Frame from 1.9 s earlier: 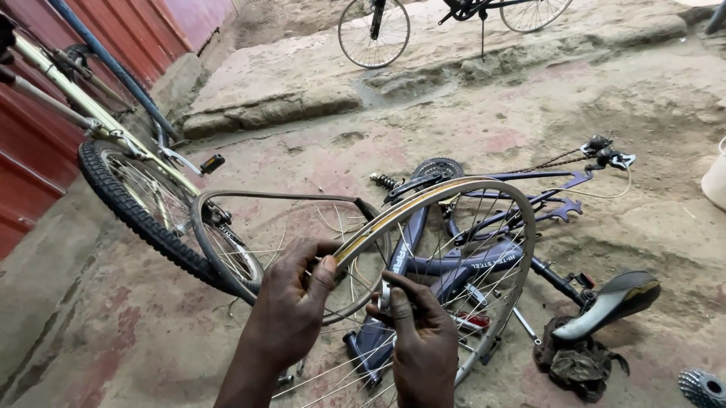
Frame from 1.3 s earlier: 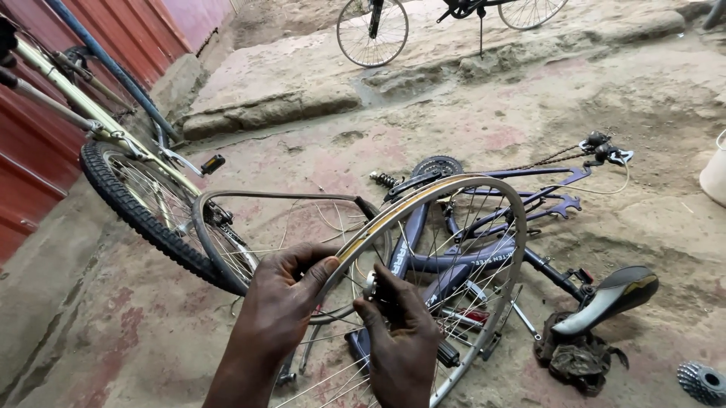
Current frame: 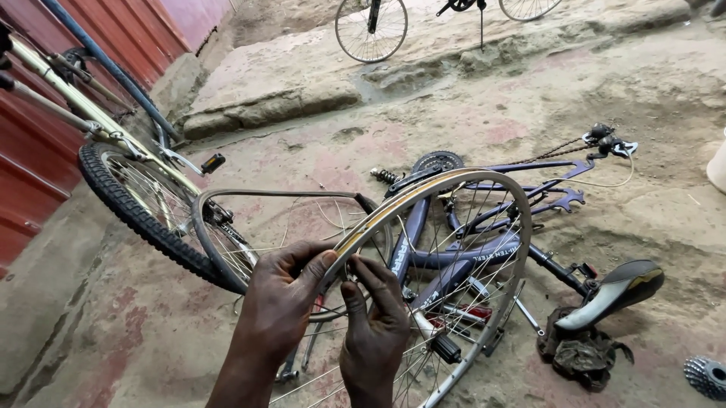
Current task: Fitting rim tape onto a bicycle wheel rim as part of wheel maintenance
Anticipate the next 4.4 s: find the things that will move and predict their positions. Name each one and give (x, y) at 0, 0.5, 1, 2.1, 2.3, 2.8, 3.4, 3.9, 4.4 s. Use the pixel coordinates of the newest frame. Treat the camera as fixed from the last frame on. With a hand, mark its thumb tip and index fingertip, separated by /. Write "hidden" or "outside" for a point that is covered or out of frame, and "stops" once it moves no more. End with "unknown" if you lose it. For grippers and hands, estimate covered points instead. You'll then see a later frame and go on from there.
silver spoked bicycle wheel with yellow rim channel: (403, 306) (403, 307) (404, 308) (417, 315) (417, 314) (411, 311) (401, 323) (378, 332) (377, 340)
left hand: (336, 261)/(345, 253) (338, 260)/(345, 253) (351, 258)/(351, 267) (356, 291)/(360, 280) (361, 282)/(358, 268) (358, 269)/(354, 262) (366, 296)/(359, 268) (358, 306)/(357, 283) (369, 288)/(345, 268)
right hand: (342, 287)/(351, 259) (341, 283)/(349, 260) (358, 266)/(351, 266) (358, 301)/(365, 271) (353, 299)/(365, 273) (357, 280)/(353, 265) (366, 292)/(348, 296) (358, 290)/(343, 293) (349, 292)/(350, 295)

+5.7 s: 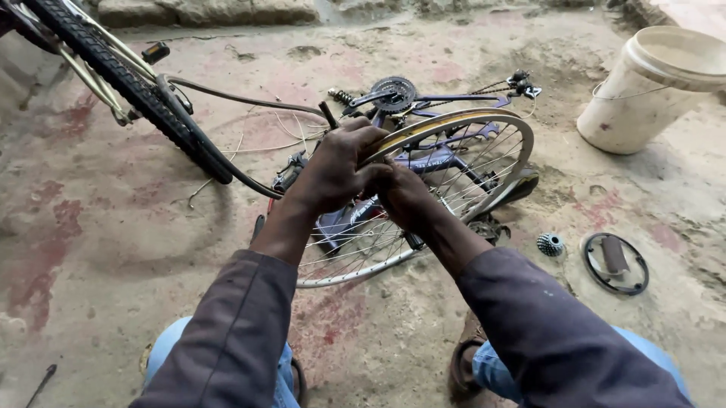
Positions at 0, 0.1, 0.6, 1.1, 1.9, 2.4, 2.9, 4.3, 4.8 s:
silver spoked bicycle wheel with yellow rim channel: (395, 199) (398, 200) (400, 193) (399, 191) (403, 182) (407, 179) (402, 178) stops
left hand: (393, 172)/(394, 142) (396, 172)/(393, 147) (389, 156)/(376, 140) (388, 152)/(380, 136) (388, 160)/(385, 135) (380, 147)/(366, 136) (384, 157)/(384, 122) (387, 146)/(375, 128) (376, 139)/(369, 123)
right hand: (373, 162)/(365, 178) (366, 168)/(353, 181) (365, 170)/(376, 165) (388, 158)/(379, 152) (366, 148)/(353, 167) (358, 161)/(376, 147) (388, 151)/(361, 160) (386, 154)/(363, 156) (362, 157)/(374, 148)

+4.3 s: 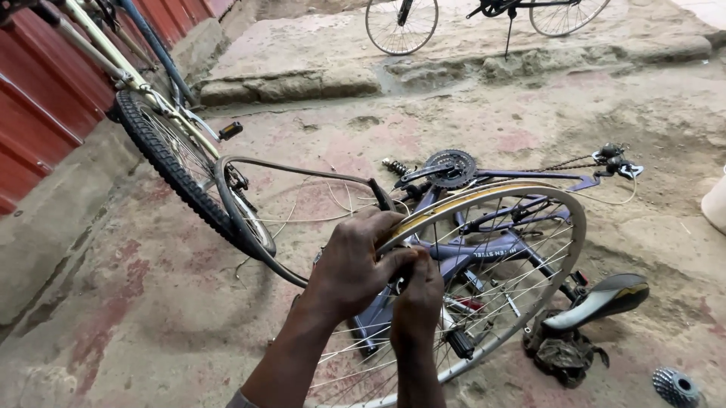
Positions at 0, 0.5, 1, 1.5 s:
left hand: (419, 255)/(406, 230) (404, 246)/(398, 224) (399, 258)/(404, 225) (406, 279)/(419, 228)
right hand: (424, 254)/(395, 254) (391, 261)/(407, 249) (409, 245)/(382, 261) (414, 244)/(384, 265)

